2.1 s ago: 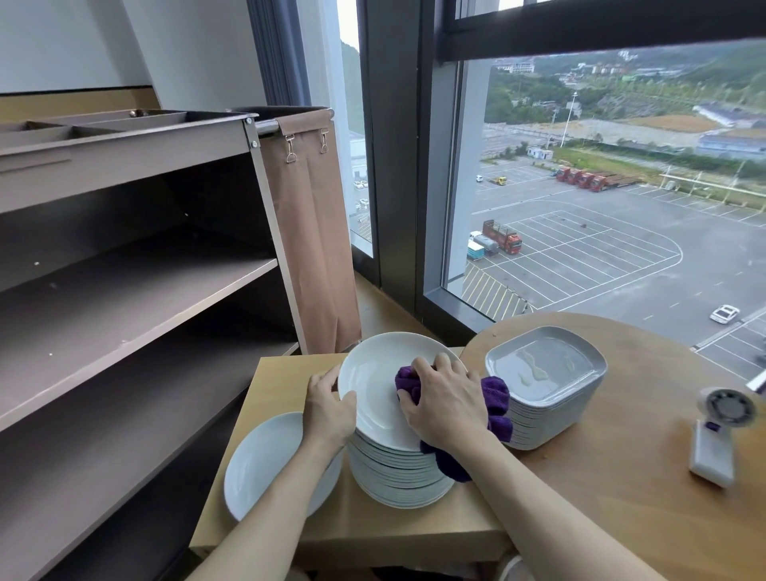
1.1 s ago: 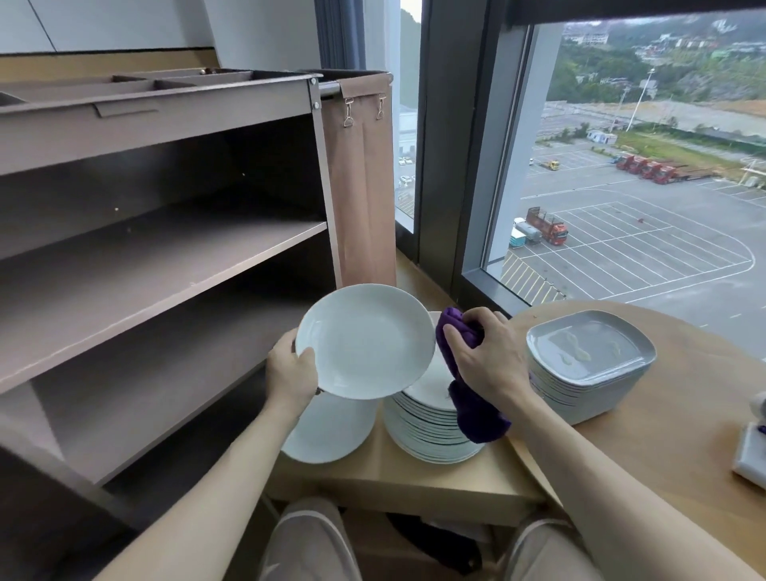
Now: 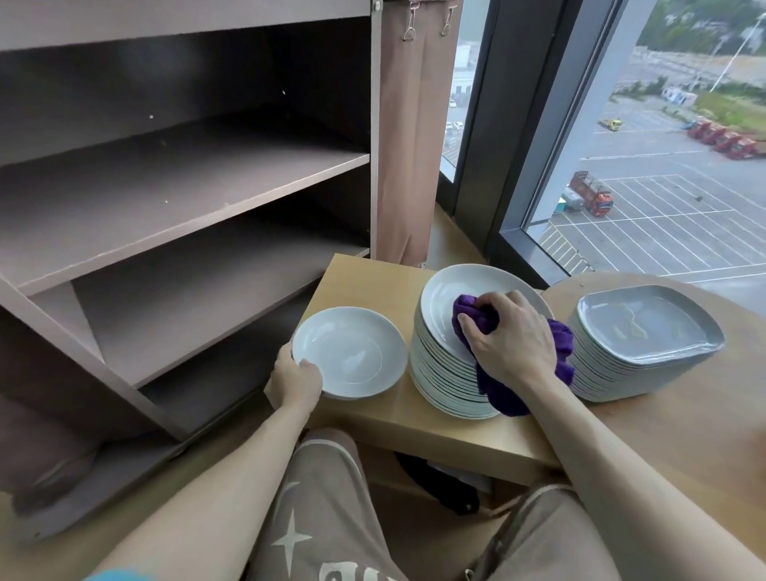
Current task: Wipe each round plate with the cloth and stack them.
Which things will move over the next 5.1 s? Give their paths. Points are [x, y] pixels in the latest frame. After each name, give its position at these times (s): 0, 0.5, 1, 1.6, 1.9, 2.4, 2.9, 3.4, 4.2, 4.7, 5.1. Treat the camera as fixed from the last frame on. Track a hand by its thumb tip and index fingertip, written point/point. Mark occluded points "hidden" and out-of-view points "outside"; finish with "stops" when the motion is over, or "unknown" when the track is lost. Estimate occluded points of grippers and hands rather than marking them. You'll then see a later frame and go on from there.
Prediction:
purple cloth: [509, 359] [505, 357] [495, 353] [493, 319] [562, 313] [531, 379] [494, 330] [572, 342] [495, 339] [546, 319] [543, 363]
left hand: [300, 364]/[298, 342] [316, 364]/[292, 354] [383, 300]/[376, 283] [430, 306]/[431, 271] [425, 310]/[425, 273] [428, 298]/[425, 276] [429, 293]/[429, 275] [426, 317]/[425, 280] [428, 296]/[427, 277] [424, 303]/[426, 276] [420, 304]/[427, 278]
right hand: [464, 311]/[477, 304] [465, 330]/[467, 308] [460, 337]/[455, 315] [444, 291]/[452, 275] [490, 302]/[499, 282] [466, 339]/[471, 338] [435, 297]/[444, 299] [506, 302]/[519, 301] [436, 301]/[449, 304] [484, 282]/[499, 284] [488, 313]/[503, 314]

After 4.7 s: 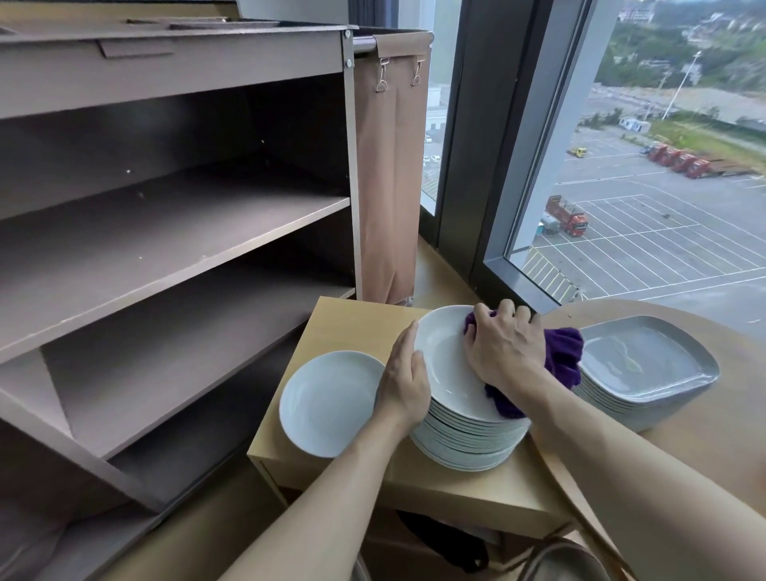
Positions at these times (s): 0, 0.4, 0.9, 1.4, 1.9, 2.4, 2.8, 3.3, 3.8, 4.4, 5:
purple cloth: [539, 359] [541, 408] [483, 377] [531, 364] [513, 406] [488, 368] [535, 366] [508, 406] [491, 401] [499, 407] [489, 415]
round white plate: [474, 362] [474, 362] [474, 362] [474, 362] [474, 362] [474, 362] [474, 362] [476, 360] [478, 360] [480, 357] [427, 347]
left hand: [413, 350]/[413, 321] [409, 351]/[414, 323] [419, 346]/[417, 321] [414, 358]/[413, 322] [417, 345]/[413, 321] [439, 351]/[423, 318] [426, 367]/[413, 323] [421, 370]/[412, 324] [420, 361]/[413, 333] [416, 340]/[417, 319] [355, 344]/[384, 327]
right hand: [472, 323]/[487, 324] [479, 357]/[494, 357] [431, 338]/[439, 345] [475, 322]/[488, 327] [457, 357]/[470, 360] [436, 320]/[450, 321] [481, 324]/[497, 325] [447, 362]/[464, 364] [451, 380]/[468, 353] [474, 400]/[496, 370] [466, 408]/[483, 373]

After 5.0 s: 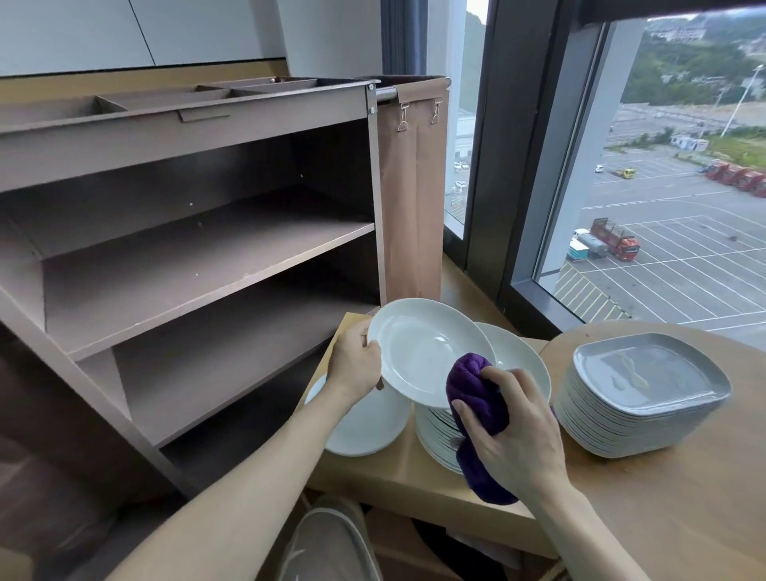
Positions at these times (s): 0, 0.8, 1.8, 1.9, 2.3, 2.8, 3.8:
purple cloth: [481, 413] [465, 419] [510, 393] [517, 395] [511, 379] [477, 394] [527, 373]
round white plate: [430, 352] [348, 408] [353, 403] stops
left hand: [367, 348]/[394, 335] [300, 427]/[296, 402] [409, 361]/[389, 336] [431, 354]/[415, 325] [434, 358]/[423, 329] [430, 349]/[426, 332] [438, 350]/[425, 332]
right hand: [461, 406]/[478, 375] [443, 406]/[458, 382] [473, 380]/[490, 354] [475, 383]/[490, 352] [468, 363]/[486, 342] [440, 370]/[441, 351] [473, 353]/[480, 328]

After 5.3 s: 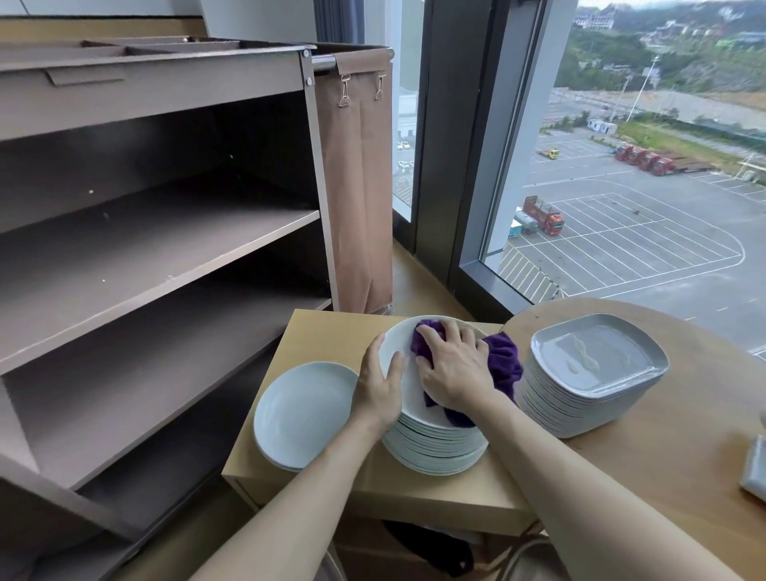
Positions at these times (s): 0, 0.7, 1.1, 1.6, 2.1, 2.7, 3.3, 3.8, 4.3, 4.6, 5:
purple cloth: [476, 365] [501, 414] [515, 371] [454, 364] [488, 409] [493, 361] [453, 403] [537, 385] [509, 365] [498, 373] [485, 400]
left hand: [397, 351]/[381, 333] [383, 378]/[379, 336] [384, 377]/[381, 335] [386, 352]/[386, 330] [385, 366]/[383, 333] [384, 364]/[381, 336] [384, 352]/[383, 333] [385, 365]/[382, 336] [382, 360]/[384, 343] [380, 358]/[390, 355] [378, 353]/[380, 373]
right hand: [419, 352]/[420, 332] [455, 397]/[439, 384] [449, 356]/[453, 344] [402, 357]/[387, 340] [445, 401]/[416, 395] [433, 345]/[432, 336] [403, 377]/[388, 389] [472, 362]/[473, 375] [436, 352]/[448, 344] [429, 376]/[433, 353] [418, 400]/[418, 380]

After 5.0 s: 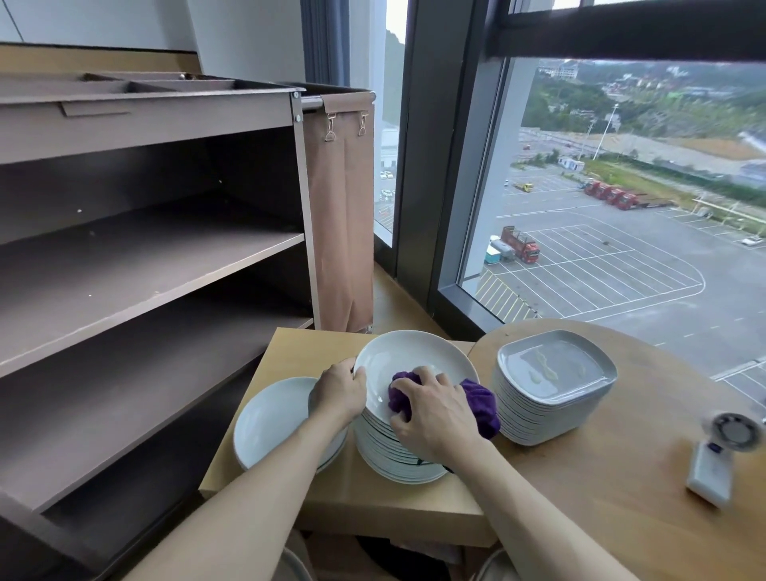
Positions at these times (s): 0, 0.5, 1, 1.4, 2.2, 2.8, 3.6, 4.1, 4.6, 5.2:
purple cloth: [455, 407] [458, 409] [459, 411] [460, 409] [459, 414] [459, 424] [461, 427] [463, 428] [455, 427] [424, 385]
round white plate: [416, 381] [416, 380] [418, 381] [415, 380] [375, 369] [281, 397] [281, 431] stops
left hand: [357, 366]/[358, 384] [371, 368]/[360, 357] [365, 373]/[358, 357] [363, 371]/[358, 359] [315, 350]/[319, 335] [220, 420]/[224, 402] [228, 455]/[226, 445] [249, 450]/[232, 436] [363, 379]/[357, 347] [363, 389]/[363, 353]
right hand: [393, 408]/[393, 390] [394, 403]/[396, 387] [394, 403]/[396, 385] [397, 398]/[395, 382] [414, 400]/[412, 375] [420, 404]/[419, 382] [409, 410]/[409, 396] [410, 417]/[410, 397] [409, 408]/[399, 403] [371, 372]/[367, 363]

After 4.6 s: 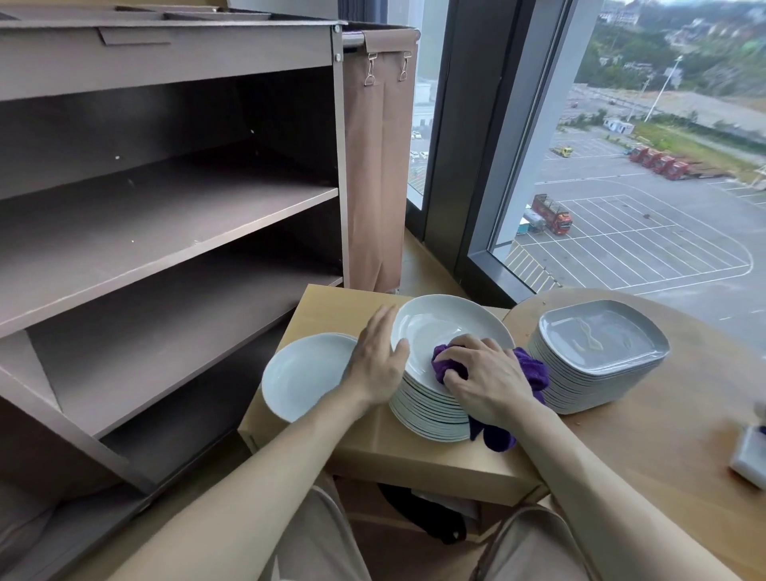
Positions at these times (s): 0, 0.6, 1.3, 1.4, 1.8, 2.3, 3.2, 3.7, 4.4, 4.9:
purple cloth: [493, 389] [462, 347] [515, 372] [498, 390] [456, 371] [491, 340] [453, 380] [469, 346] [491, 398] [455, 363]
right hand: [447, 367]/[435, 363] [408, 331]/[403, 322] [457, 363]/[460, 353] [444, 366]/[445, 361] [407, 338]/[396, 330] [436, 323]/[440, 303] [411, 337]/[401, 340] [417, 323]/[422, 306] [442, 360]/[446, 364] [404, 327]/[406, 323]

